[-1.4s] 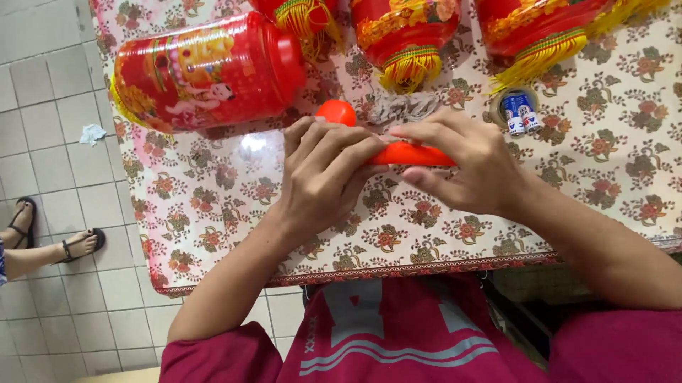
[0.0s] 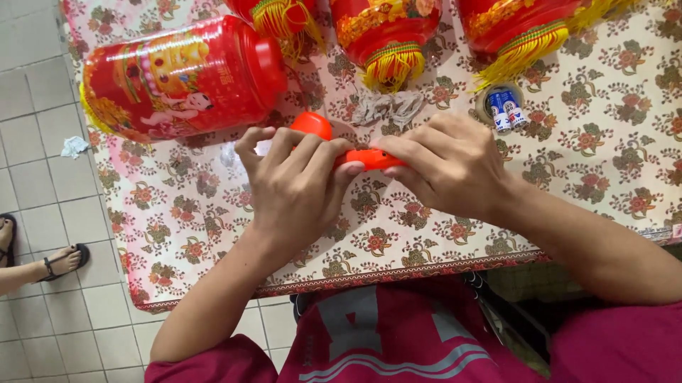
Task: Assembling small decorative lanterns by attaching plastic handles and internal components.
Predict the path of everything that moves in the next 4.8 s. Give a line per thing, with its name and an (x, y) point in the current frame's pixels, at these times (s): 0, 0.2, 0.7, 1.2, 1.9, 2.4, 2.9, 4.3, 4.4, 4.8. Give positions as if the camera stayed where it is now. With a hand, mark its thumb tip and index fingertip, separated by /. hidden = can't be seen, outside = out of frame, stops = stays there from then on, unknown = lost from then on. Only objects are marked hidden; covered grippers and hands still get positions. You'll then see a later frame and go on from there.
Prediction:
orange plastic handle tube: (390, 160) (389, 157) (393, 161) (401, 154) (351, 185) (364, 182) (375, 184) (369, 183) (375, 186) (383, 189)
small orange conical handle cap: (347, 160) (347, 158) (351, 159) (353, 150) (379, 190) (372, 160) stops
blue and white battery: (499, 111) (499, 111) (499, 111) (499, 111) (499, 111) (503, 117) (433, 155) hidden hidden hidden
blue and white battery: (511, 107) (511, 107) (511, 107) (511, 107) (511, 107) hidden hidden (503, 97) (480, 99) (406, 190)
left hand: (360, 158)/(345, 149) (360, 159)/(347, 146) (372, 167)/(355, 151) (365, 164)/(351, 145) (366, 196)/(366, 164) (360, 195)/(365, 196) (394, 198)/(386, 177) (378, 194)/(381, 175) (390, 197)/(386, 176) (395, 201)/(393, 175)
right hand: (380, 167)/(377, 140) (384, 160)/(387, 147) (388, 175)/(374, 127) (385, 157)/(388, 139) (377, 224)/(378, 174) (496, 138)/(503, 103) (456, 142)/(453, 144) (497, 90)/(513, 86) (485, 82)/(505, 91) (413, 201)/(414, 185)

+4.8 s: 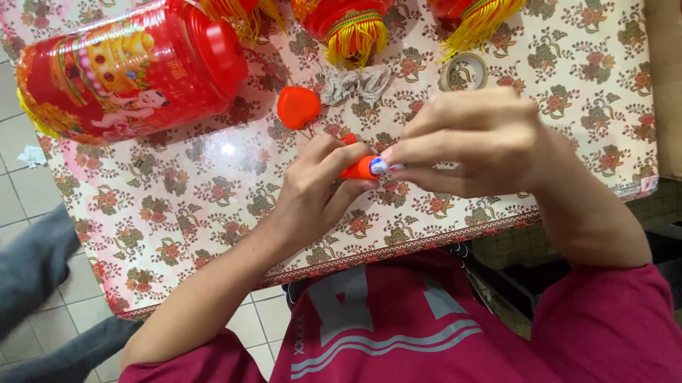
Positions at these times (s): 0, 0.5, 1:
orange plastic handle tube: (359, 168) (276, 169) (285, 139)
small orange conical handle cap: (350, 139) (350, 139) (383, 105)
orange heart-shaped plastic piece: (298, 107) (298, 107) (312, 81)
blue and white battery: (380, 165) (282, 170) (294, 130)
left hand: (373, 179)/(368, 152) (270, 191)/(299, 171) (297, 141)/(295, 103)
right hand: (388, 176)/(388, 158) (374, 124)/(339, 124) (371, 118)/(376, 87)

